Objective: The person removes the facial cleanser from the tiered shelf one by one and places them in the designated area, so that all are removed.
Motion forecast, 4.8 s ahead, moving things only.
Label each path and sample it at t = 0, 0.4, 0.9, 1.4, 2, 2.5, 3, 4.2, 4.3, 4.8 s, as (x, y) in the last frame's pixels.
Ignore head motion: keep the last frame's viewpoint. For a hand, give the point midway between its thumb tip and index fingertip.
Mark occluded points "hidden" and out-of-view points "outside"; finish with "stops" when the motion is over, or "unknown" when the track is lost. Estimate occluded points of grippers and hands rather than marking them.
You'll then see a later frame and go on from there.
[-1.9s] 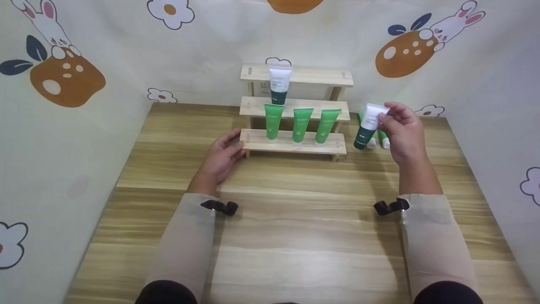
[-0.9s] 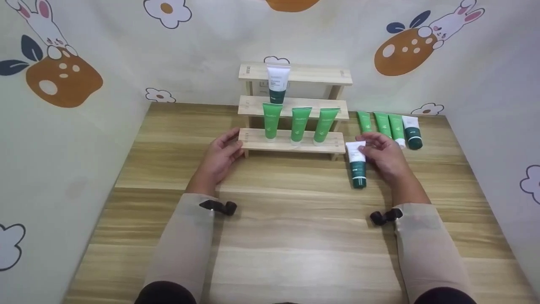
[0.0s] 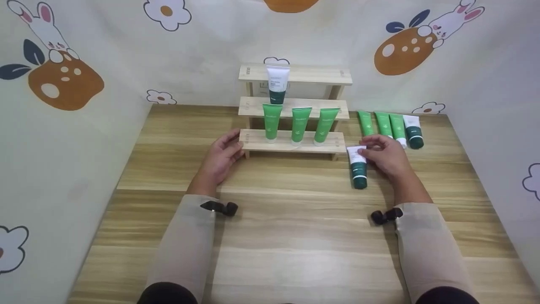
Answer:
white and dark green tube: (278, 86) (278, 86) (278, 86) (278, 86) (278, 86) (278, 86) (278, 86) (311, 88) (317, 89) (350, 94)
right hand: (356, 147) (356, 149) (360, 146) (360, 131) (351, 101) (324, 74) (292, 69) (316, 78) (323, 79) (359, 84)

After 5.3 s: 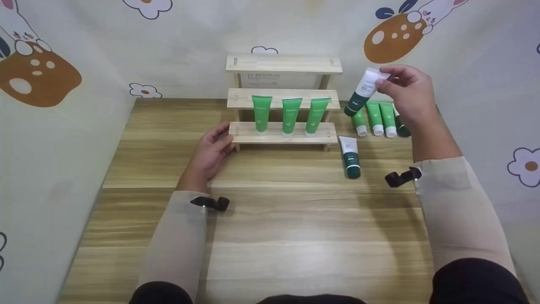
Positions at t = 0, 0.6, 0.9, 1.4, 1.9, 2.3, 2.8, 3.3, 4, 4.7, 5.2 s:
white and dark green tube: (364, 92) (370, 122) (378, 139) (376, 150) (373, 157) (373, 158) (382, 156) stops
right hand: (372, 77) (378, 106) (383, 119) (379, 129) (372, 136) (370, 137) (376, 137) (380, 131) (349, 117) (325, 103) (327, 104)

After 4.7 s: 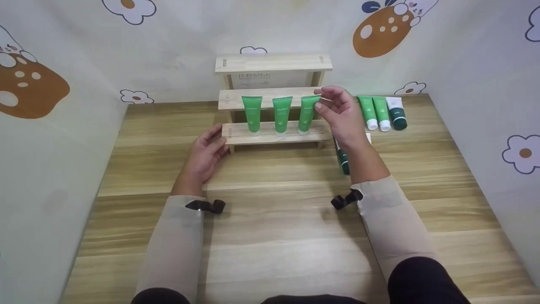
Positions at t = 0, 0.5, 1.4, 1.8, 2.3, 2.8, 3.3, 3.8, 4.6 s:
green tube with white cap: (307, 115) (312, 114) (336, 114) (344, 115) (358, 119) (379, 125) (390, 134) (388, 143) (384, 150)
right hand: (315, 100) (319, 101) (345, 101) (353, 102) (368, 104) (389, 108) (399, 116) (395, 122) (387, 128)

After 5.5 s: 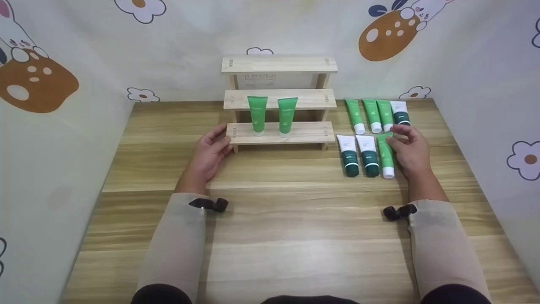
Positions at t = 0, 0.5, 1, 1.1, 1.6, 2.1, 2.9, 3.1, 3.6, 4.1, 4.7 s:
green tube with white cap: (286, 117) (286, 117) (286, 117) (286, 117) (286, 117) (286, 117) (286, 117) (286, 117) (287, 117) (302, 117) (323, 117)
right hand: (387, 134) (387, 135) (390, 134) (390, 134) (375, 124) (336, 124) (298, 111) (295, 106) (292, 106) (308, 105) (332, 105)

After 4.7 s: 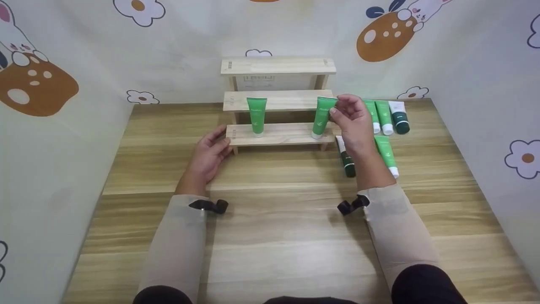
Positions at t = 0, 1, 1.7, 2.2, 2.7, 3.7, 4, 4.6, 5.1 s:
green tube with white cap: (322, 117) (379, 119) (409, 128) (408, 146) (404, 153) stops
right hand: (330, 106) (391, 108) (421, 115) (415, 125) (409, 131) (401, 136) (403, 134) (402, 124) (361, 122)

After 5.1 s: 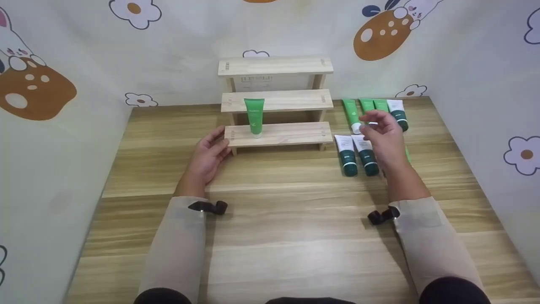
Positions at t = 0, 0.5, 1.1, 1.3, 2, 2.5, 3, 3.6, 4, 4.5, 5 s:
green tube with white cap: (255, 117) (255, 117) (255, 117) (255, 117) (255, 117) (256, 119) (271, 119) (302, 117) (325, 115) (364, 116) (400, 123)
right hand: (360, 121) (307, 127) (282, 119) (274, 117) (258, 107) (259, 109) (276, 109) (310, 106) (334, 103) (375, 101) (411, 104)

